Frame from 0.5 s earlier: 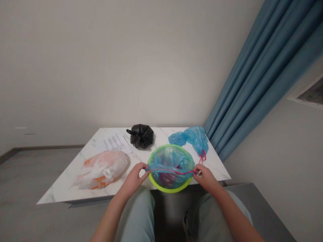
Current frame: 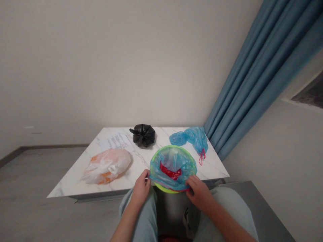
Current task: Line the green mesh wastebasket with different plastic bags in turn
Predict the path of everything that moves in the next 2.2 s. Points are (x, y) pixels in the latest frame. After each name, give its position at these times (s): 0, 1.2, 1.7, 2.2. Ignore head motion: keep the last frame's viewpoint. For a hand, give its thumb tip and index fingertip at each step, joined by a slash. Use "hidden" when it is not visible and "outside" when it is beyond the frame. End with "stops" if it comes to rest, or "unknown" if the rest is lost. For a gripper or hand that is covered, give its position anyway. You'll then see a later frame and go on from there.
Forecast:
green mesh wastebasket: (173, 169) (172, 163) stops
blue drawstring plastic bag: (173, 168) (172, 161) stops
red plastic bag: (171, 172) (165, 165) (166, 166) (191, 150)
left hand: (151, 177)/(151, 178) (152, 172)/(151, 167) (160, 175)/(160, 167) (159, 175)/(159, 168)
right hand: (190, 190)/(186, 189) (166, 171)/(166, 160) (171, 161)/(168, 161) (198, 147)/(196, 147)

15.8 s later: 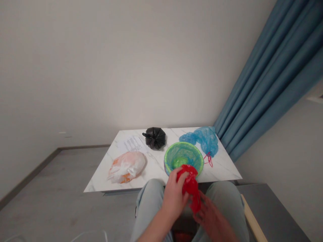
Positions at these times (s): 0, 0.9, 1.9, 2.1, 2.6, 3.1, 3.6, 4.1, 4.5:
red plastic bag: (190, 184) (180, 163) stops
left hand: (185, 190)/(189, 174) (159, 167)/(161, 168) (165, 171)/(166, 170) (169, 171)/(169, 171) (166, 166)/(163, 166) (162, 153)/(160, 150) (163, 168)/(165, 168) (168, 168)/(168, 169) (169, 167)/(167, 171)
right hand: (211, 202)/(201, 195) (219, 159)/(216, 157) (201, 161)/(200, 161) (201, 161)/(199, 159) (198, 163)/(199, 164) (204, 161)/(204, 166) (197, 150)/(196, 152) (194, 148)/(192, 151) (195, 147)/(196, 148)

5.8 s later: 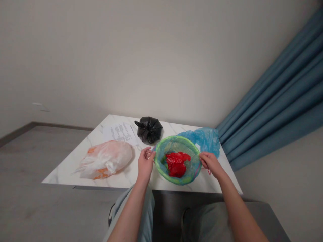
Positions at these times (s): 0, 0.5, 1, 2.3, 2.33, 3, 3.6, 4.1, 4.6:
left hand: (156, 152)/(151, 148) (157, 165)/(158, 166) (159, 165)/(155, 170) (157, 171)/(155, 175) (157, 171)/(155, 175) (155, 155)/(151, 150) (158, 165)/(158, 172) (160, 166)/(155, 163) (158, 143)/(157, 149)

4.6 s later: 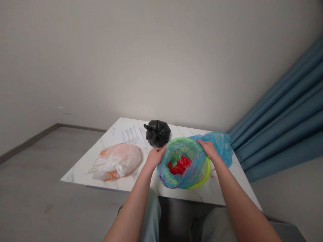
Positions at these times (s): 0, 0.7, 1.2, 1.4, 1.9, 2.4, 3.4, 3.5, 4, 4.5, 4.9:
blue drawstring plastic bag: (182, 163) (180, 162) (177, 161) (177, 162) (183, 160) (185, 158) (185, 159) (186, 159) (185, 157) (184, 159) (185, 160)
left hand: (166, 148)/(165, 153) (164, 137)/(164, 137) (155, 141)/(157, 141) (154, 142)/(157, 142) (151, 146)/(151, 139) (161, 154)/(157, 145) (172, 150)/(163, 137) (170, 149)/(168, 144) (161, 144)/(154, 133) stops
right hand: (199, 139)/(197, 144) (195, 136)/(191, 135) (189, 160)/(179, 159) (189, 165)/(186, 166) (225, 156)/(223, 156) (220, 151)/(222, 152) (223, 147)/(219, 147) (221, 148)/(220, 146) (229, 145)/(222, 142) (219, 144)/(218, 144) (222, 147)/(221, 146)

